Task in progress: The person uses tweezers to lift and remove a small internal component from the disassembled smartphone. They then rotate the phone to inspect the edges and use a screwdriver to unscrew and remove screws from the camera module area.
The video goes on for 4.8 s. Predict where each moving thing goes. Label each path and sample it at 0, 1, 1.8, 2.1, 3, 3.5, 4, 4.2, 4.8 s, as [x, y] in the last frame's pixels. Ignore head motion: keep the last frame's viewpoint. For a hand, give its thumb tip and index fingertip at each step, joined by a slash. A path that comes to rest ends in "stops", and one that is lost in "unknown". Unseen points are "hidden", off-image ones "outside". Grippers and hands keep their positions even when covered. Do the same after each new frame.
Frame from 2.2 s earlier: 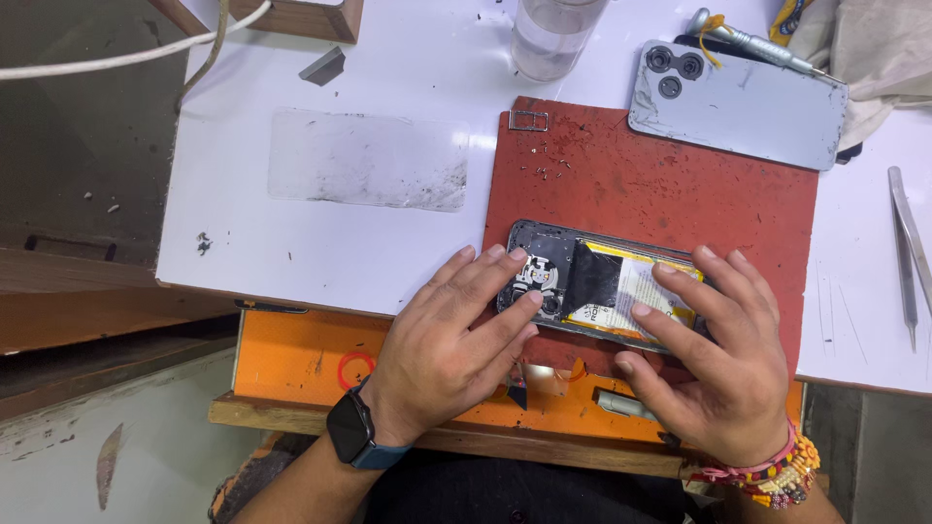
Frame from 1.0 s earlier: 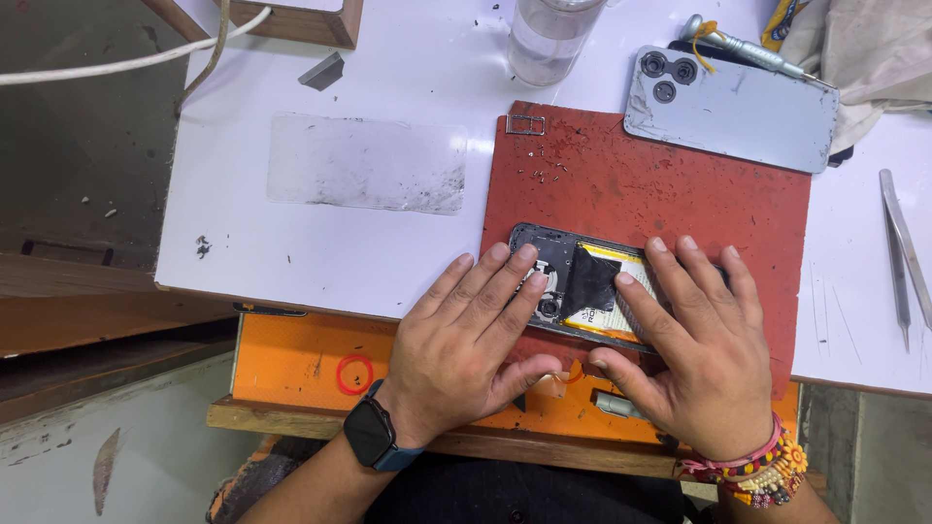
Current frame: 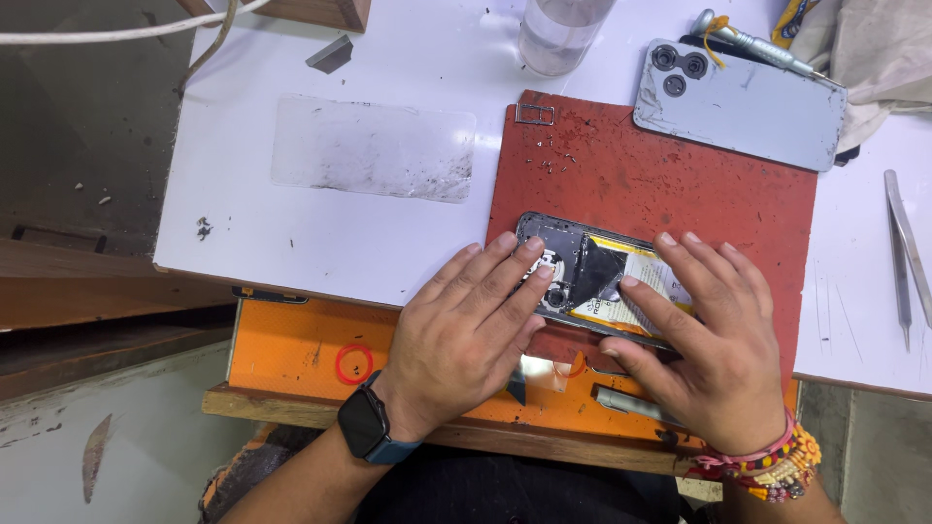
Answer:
dark phone midframe with camera cover: [629, 285] [615, 250] [605, 258] [609, 266] [616, 260] [617, 254] stops
silver metal tweezers: [904, 256] [904, 256] [904, 256] [904, 256] [904, 256] [904, 256] [904, 256] [904, 256] [814, 319]
left hand: [537, 321]/[544, 267] [524, 286]/[540, 250] [515, 305]/[530, 285] [516, 313]/[530, 294] [540, 329]/[542, 308] [550, 331]/[553, 303] [561, 339]/[558, 300] [555, 341]/[557, 300] [553, 323]/[556, 301]
right hand: [604, 348]/[628, 280] [603, 315]/[600, 301] [617, 316]/[631, 298] [612, 321]/[624, 296] [606, 316]/[613, 291] [606, 314]/[615, 288] [609, 311]/[617, 285] [682, 293]/[698, 274] [841, 336]/[858, 317]

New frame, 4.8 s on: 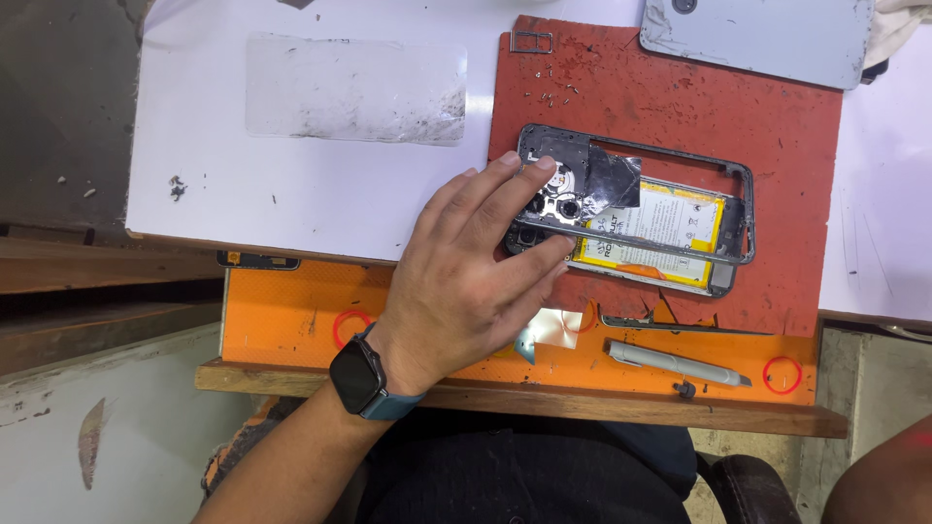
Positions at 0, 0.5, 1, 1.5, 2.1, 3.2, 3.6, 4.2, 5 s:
silver metal tweezers: [825, 248] [767, 309] [736, 324] [727, 328] [733, 321] [641, 373] [701, 366] [679, 376] [648, 394]
right hand: [858, 278]/[876, 258] [716, 316]/[739, 305] [640, 287]/[663, 273] [637, 290]/[657, 277] [636, 287]/[659, 273] [616, 324]/[614, 305] [622, 308]/[655, 302] [611, 321]/[629, 315] [616, 326]/[618, 310]

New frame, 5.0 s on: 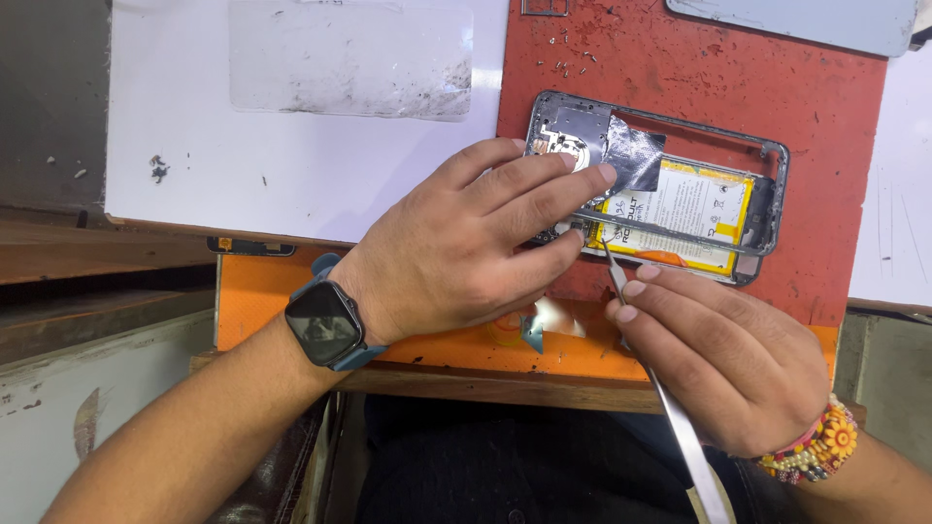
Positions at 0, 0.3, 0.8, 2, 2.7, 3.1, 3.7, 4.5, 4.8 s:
silver metal tweezers: [666, 396] [649, 391] [689, 380] [638, 394] [680, 304] [632, 291] [619, 295] stops
left hand: [564, 268]/[557, 244] [561, 267]/[572, 250] [567, 280]/[584, 242] [562, 289]/[581, 249] [564, 290]/[578, 244] [557, 279]/[579, 242] [549, 296]/[549, 238] [555, 285]/[571, 246] [556, 285]/[570, 248]
right hand: [625, 316]/[628, 299] [634, 315]/[622, 290] [623, 310]/[642, 295] [606, 312]/[612, 295] [643, 288]/[641, 241] [620, 288]/[605, 234] [602, 265]/[606, 235] [600, 271]/[603, 238] [607, 317]/[595, 240]

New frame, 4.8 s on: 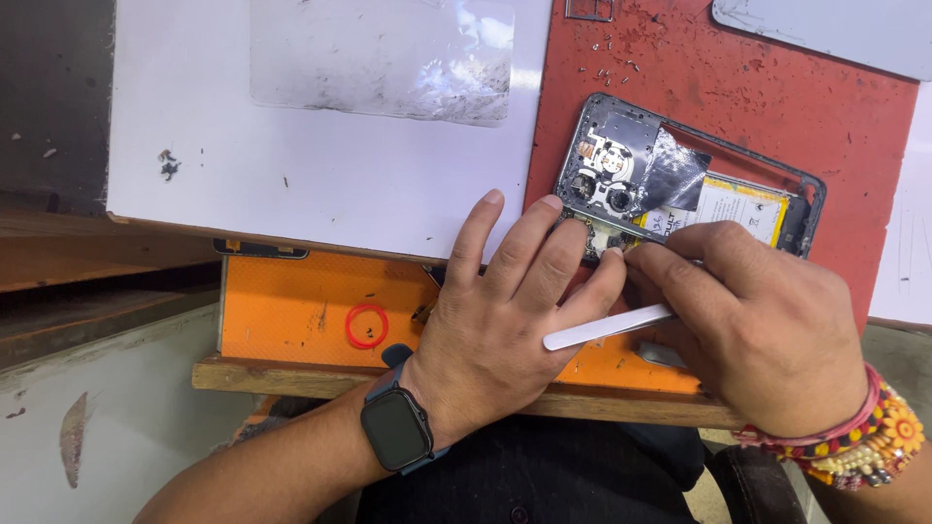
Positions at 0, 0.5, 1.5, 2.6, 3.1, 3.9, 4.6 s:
left hand: [594, 297]/[611, 259] [598, 311]/[613, 264] [581, 320]/[579, 260] [595, 347]/[596, 284] [592, 343]/[594, 286] [598, 328]/[623, 270] [590, 326]/[613, 269]
right hand: [640, 329]/[636, 250] [655, 306]/[642, 250] [640, 269]/[655, 253] [642, 277]/[656, 255] [641, 286]/[644, 250] [648, 303]/[649, 262] [653, 295]/[650, 252]

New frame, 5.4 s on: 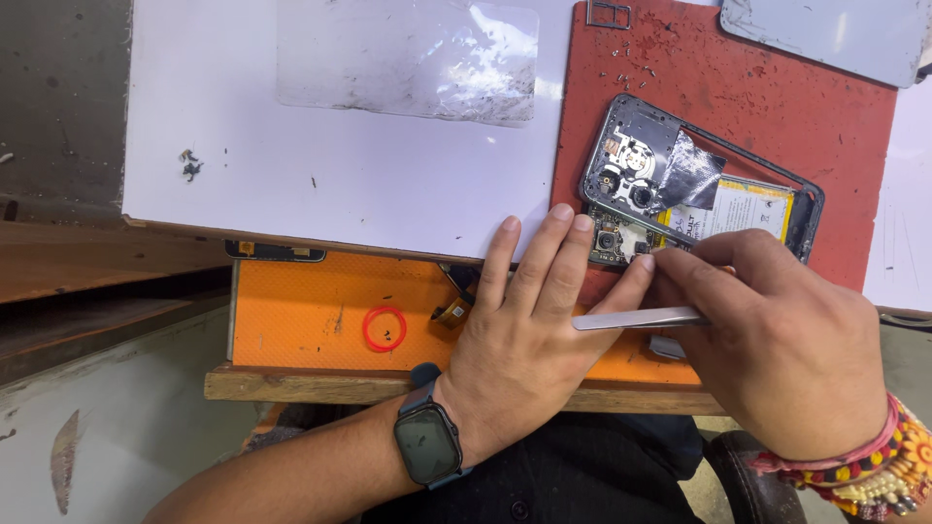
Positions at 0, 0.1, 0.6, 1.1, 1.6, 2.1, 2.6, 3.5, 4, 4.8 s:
opened smartphone body with yellow-edged battery: [700, 224] [700, 224] [700, 224] [700, 224] [708, 227] [702, 226] [706, 230] [698, 227] [712, 230] [719, 229]
silver metal tweezers: [690, 316] [706, 316] [718, 327] [722, 328] [738, 333] [697, 324] [687, 329] [678, 319] [714, 324] [715, 310]
left hand: [604, 316]/[647, 257] [603, 312]/[646, 257] [603, 311]/[644, 257] [606, 299]/[650, 257] [610, 300]/[644, 258] [603, 314]/[641, 259] [599, 330]/[606, 267] [605, 355]/[604, 318] [634, 390]/[628, 362] [639, 374]/[627, 340]
right hand: [679, 310]/[665, 254] [676, 314]/[669, 254] [673, 313]/[673, 260] [684, 302]/[684, 263] [705, 299]/[707, 264] [671, 310]/[670, 258] [656, 305]/[659, 253] [649, 283]/[662, 252] [670, 290]/[680, 258] [679, 273]/[697, 258]

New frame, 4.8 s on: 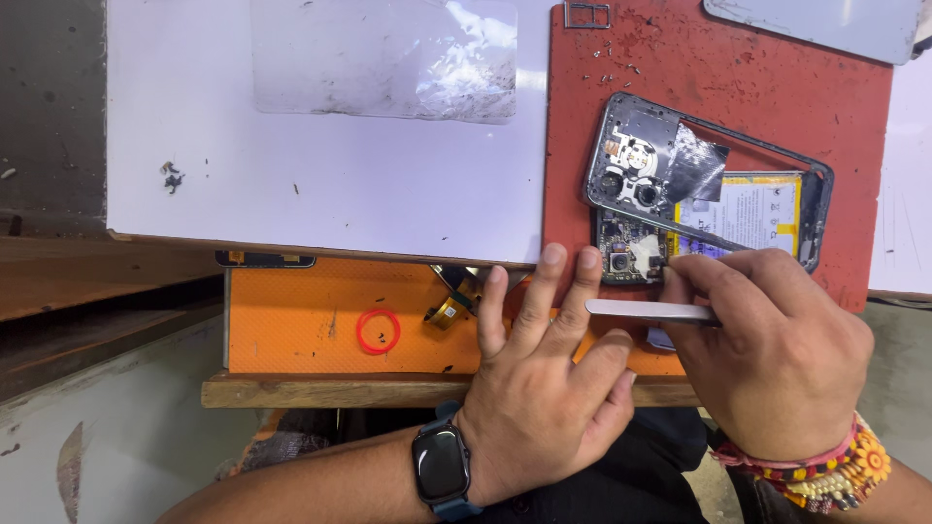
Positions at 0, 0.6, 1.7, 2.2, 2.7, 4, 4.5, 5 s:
dark phone midframe with camera cover: [708, 182] [708, 182] [708, 182] [708, 182] [708, 182] [767, 216] [776, 222] [786, 222]
opened smartphone body with yellow-edged battery: [708, 229] [715, 232] [720, 234] [718, 231] [720, 232] [728, 242] [727, 227] [734, 230]
silver metal tweezers: [705, 313] [703, 329] [731, 344] [678, 341] [669, 340] [819, 305] [831, 305] [835, 310]
left hand: [629, 379]/[617, 344] [636, 390]/[629, 348] [634, 398]/[631, 354] [630, 397]/[632, 348] [629, 393]/[613, 364] [600, 314]/[620, 244] [597, 328]/[619, 281] [610, 305]/[605, 226]
right hand: [667, 275]/[685, 261] [678, 293]/[689, 267] [687, 299]/[698, 268] [660, 310]/[682, 270] [664, 336]/[685, 273] [804, 312]/[782, 265] [812, 306]/[787, 262] [813, 303]/[799, 259]

